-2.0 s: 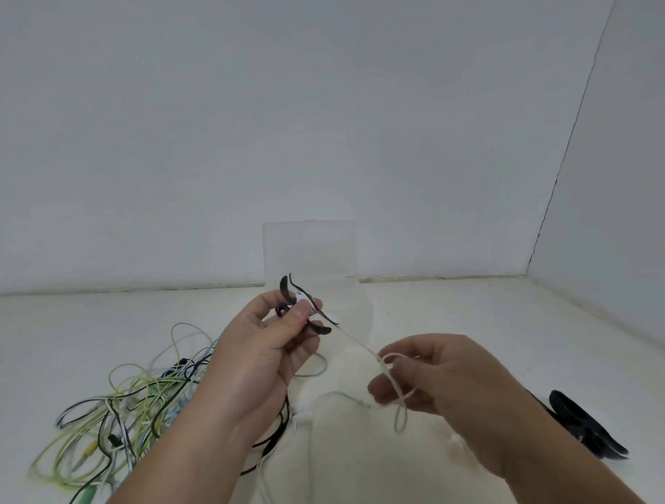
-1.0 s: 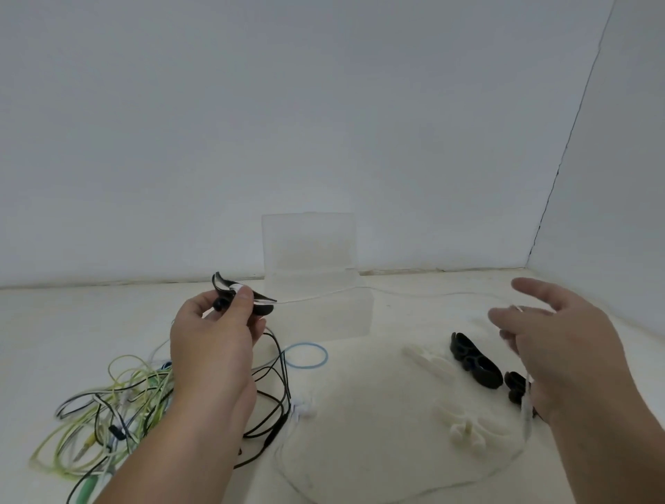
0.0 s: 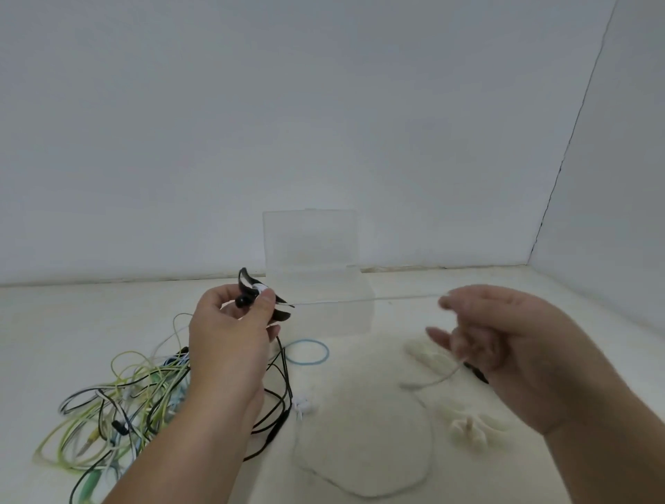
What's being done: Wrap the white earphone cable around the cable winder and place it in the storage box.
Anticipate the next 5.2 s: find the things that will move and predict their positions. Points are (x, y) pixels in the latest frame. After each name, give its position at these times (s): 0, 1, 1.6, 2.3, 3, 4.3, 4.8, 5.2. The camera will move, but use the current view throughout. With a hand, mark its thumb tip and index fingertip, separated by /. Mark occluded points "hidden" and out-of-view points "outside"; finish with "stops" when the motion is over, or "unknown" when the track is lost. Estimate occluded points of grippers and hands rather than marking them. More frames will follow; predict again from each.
black cable winder: (261, 295) (334, 305) (374, 356) (387, 367) (334, 309) (378, 365) (383, 366) (389, 360)
white earphone cable: (436, 297) (370, 348) (396, 314) (406, 327) (380, 353) (392, 331) (398, 331) (397, 341)
left hand: (265, 286)/(251, 286) (343, 307)/(330, 294) (382, 377)/(380, 350) (396, 379)/(396, 350) (341, 314)/(333, 300) (389, 388)/(383, 352) (397, 389)/(388, 358) (400, 383)/(394, 346)
right hand: (449, 307)/(437, 308) (354, 352)/(346, 351) (399, 311)/(396, 343) (418, 302)/(410, 333) (348, 373)/(351, 387) (391, 319)/(403, 339) (404, 299)/(400, 322) (401, 307)/(404, 344)

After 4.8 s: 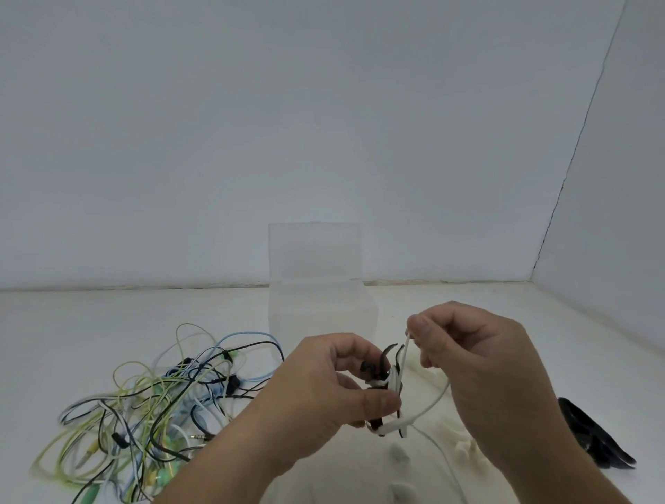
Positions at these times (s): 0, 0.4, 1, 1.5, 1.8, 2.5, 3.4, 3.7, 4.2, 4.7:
black cable winder: (390, 383) (395, 378) (387, 354) (381, 348) (378, 351) (342, 335) (374, 372) (380, 383) (387, 370) (370, 346)
white earphone cable: (405, 348) (404, 358) (392, 356) (385, 347) (383, 350) (362, 367) (383, 370) (387, 380) (390, 368) (369, 338)
left hand: (403, 407)/(394, 375) (407, 401)/(401, 364) (402, 376)/(388, 337) (396, 373)/(388, 327) (396, 368)/(374, 345) (356, 335)/(341, 316) (396, 399)/(386, 358) (405, 413)/(394, 371) (420, 404)/(395, 346) (399, 358)/(370, 331)
right hand: (412, 317)/(407, 340) (408, 324)/(411, 361) (376, 365)/(377, 402) (369, 365)/(362, 401) (370, 378)/(361, 406) (370, 406)/(371, 426) (398, 342)/(400, 366) (400, 342)/(409, 352) (386, 356)/(385, 396) (364, 366)/(370, 405)

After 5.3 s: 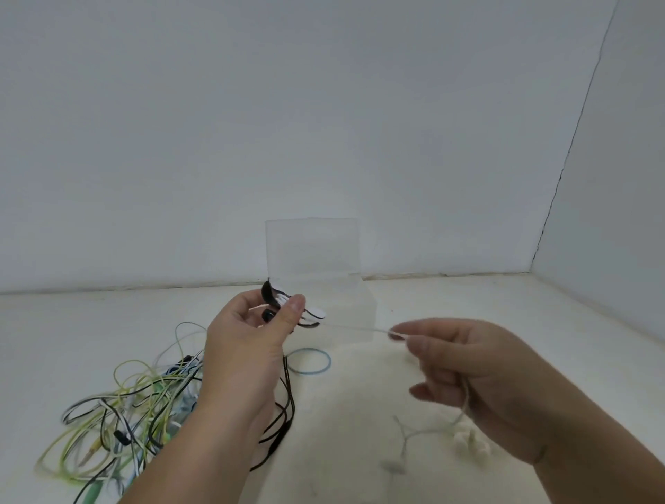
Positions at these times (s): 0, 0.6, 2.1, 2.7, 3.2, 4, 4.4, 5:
black cable winder: (288, 307) (205, 304) (357, 351) (383, 373) (388, 361) (410, 367) (403, 375) (351, 318)
white earphone cable: (359, 328) (334, 355) (364, 351) (388, 368) (385, 352) (410, 365) (404, 374) (354, 319)
left hand: (305, 291)/(286, 289) (221, 283)/(195, 286) (388, 379)/(370, 334) (414, 407)/(403, 353) (410, 378)/(398, 340) (400, 378)/(410, 345) (392, 372)/(398, 336) (345, 323)/(336, 308)
right hand: (408, 347)/(387, 341) (459, 318)/(447, 302) (382, 335)/(378, 378) (405, 314)/(412, 342) (416, 301)/(409, 339) (414, 330)/(412, 373) (393, 358)/(390, 381) (362, 371)/(346, 404)

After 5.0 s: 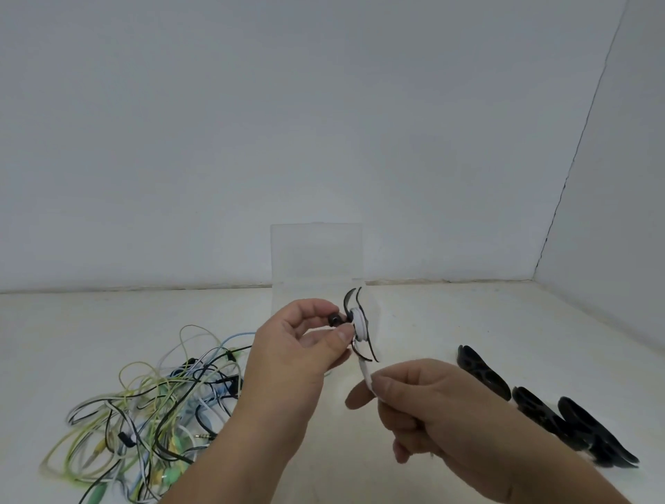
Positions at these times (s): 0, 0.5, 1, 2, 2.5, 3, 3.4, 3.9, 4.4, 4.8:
black cable winder: (356, 324) (364, 342) (382, 366) (380, 334) (356, 324) (356, 335) (396, 371) (397, 363) (395, 350) (386, 335)
white earphone cable: (359, 325) (369, 346) (387, 366) (375, 333) (357, 323) (360, 337) (397, 370) (395, 359) (387, 346) (378, 333)
left hand: (350, 329)/(341, 314) (359, 347)/(358, 323) (385, 370)/(383, 338) (367, 340)/(368, 320) (348, 331)/(341, 317) (351, 336)/(347, 316) (392, 375)/(393, 349) (388, 369)/(393, 341) (384, 349)/(385, 326) (371, 343)/(376, 318)
right hand: (367, 378)/(351, 411) (370, 364)/(359, 398) (400, 342)/(413, 356) (408, 332)/(409, 371) (368, 371)/(366, 414) (384, 356)/(384, 387) (426, 311)/(424, 345) (420, 318)/(421, 366) (409, 332)/(432, 381) (418, 340)/(466, 372)

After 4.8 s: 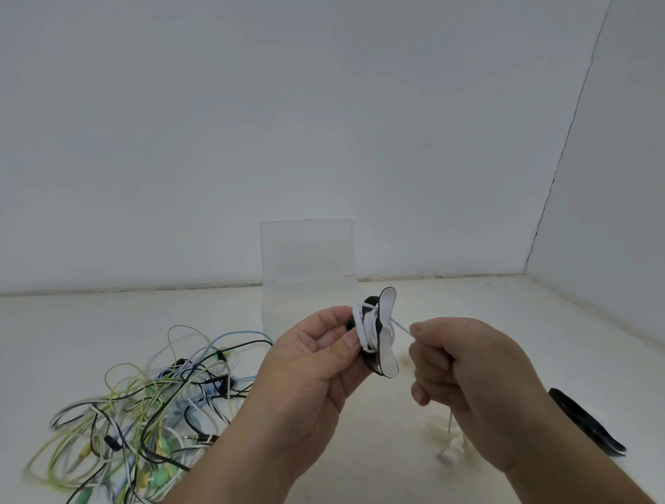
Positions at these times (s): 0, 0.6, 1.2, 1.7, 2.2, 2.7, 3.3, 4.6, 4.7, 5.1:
black cable winder: (375, 330) (346, 324) (361, 349) (384, 365) (377, 349) (376, 331) (357, 336) (374, 372) (373, 369) (359, 348)
white earphone cable: (367, 328) (348, 322) (364, 353) (383, 362) (372, 349) (374, 330) (359, 343) (369, 377) (367, 374) (356, 353)
left hand: (360, 339)/(365, 314) (336, 329)/(329, 309) (353, 350)/(362, 328) (381, 369)/(379, 340) (369, 353)/(371, 316) (362, 345)/(373, 319) (354, 336)/(362, 318) (377, 356)/(389, 344) (374, 355)/(387, 342) (352, 332)/(366, 322)
right hand: (407, 335)/(454, 366) (361, 377)/(351, 417) (398, 337)/(390, 360) (408, 317)/(408, 350) (376, 331)/(359, 368) (392, 316)/(387, 343) (383, 339)/(384, 350) (397, 324)/(399, 345) (397, 326)/(397, 344) (394, 334)/(394, 352)

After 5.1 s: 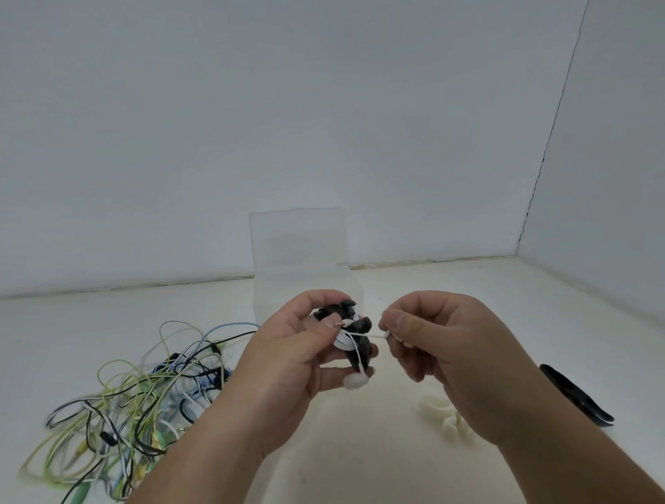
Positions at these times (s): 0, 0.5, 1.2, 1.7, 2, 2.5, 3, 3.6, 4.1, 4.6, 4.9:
black cable winder: (349, 334) (362, 348) (357, 343) (339, 314) (336, 310) (337, 316) (338, 325) (351, 333) (364, 354) (342, 329) (346, 327)
white earphone cable: (346, 339) (362, 350) (358, 345) (333, 308) (329, 304) (328, 310) (333, 318) (346, 327) (360, 350) (341, 322) (345, 320)
left hand: (341, 319)/(355, 307) (358, 331)/(371, 325) (364, 325)/(370, 319) (351, 306)/(355, 296) (346, 308)/(354, 296) (345, 313)/(354, 303) (350, 322)/(354, 308) (352, 326)/(358, 293) (372, 357)/(382, 345) (358, 327)/(349, 307) (357, 321)/(354, 309)
right hand: (383, 318)/(382, 336) (383, 319)/(384, 328) (394, 327)/(389, 329) (380, 347)/(351, 354) (381, 340)/(361, 348) (327, 366)/(351, 367) (373, 321)/(375, 338) (388, 325)/(390, 344) (375, 327)/(384, 352) (366, 322)/(345, 309) (361, 326)/(352, 324)

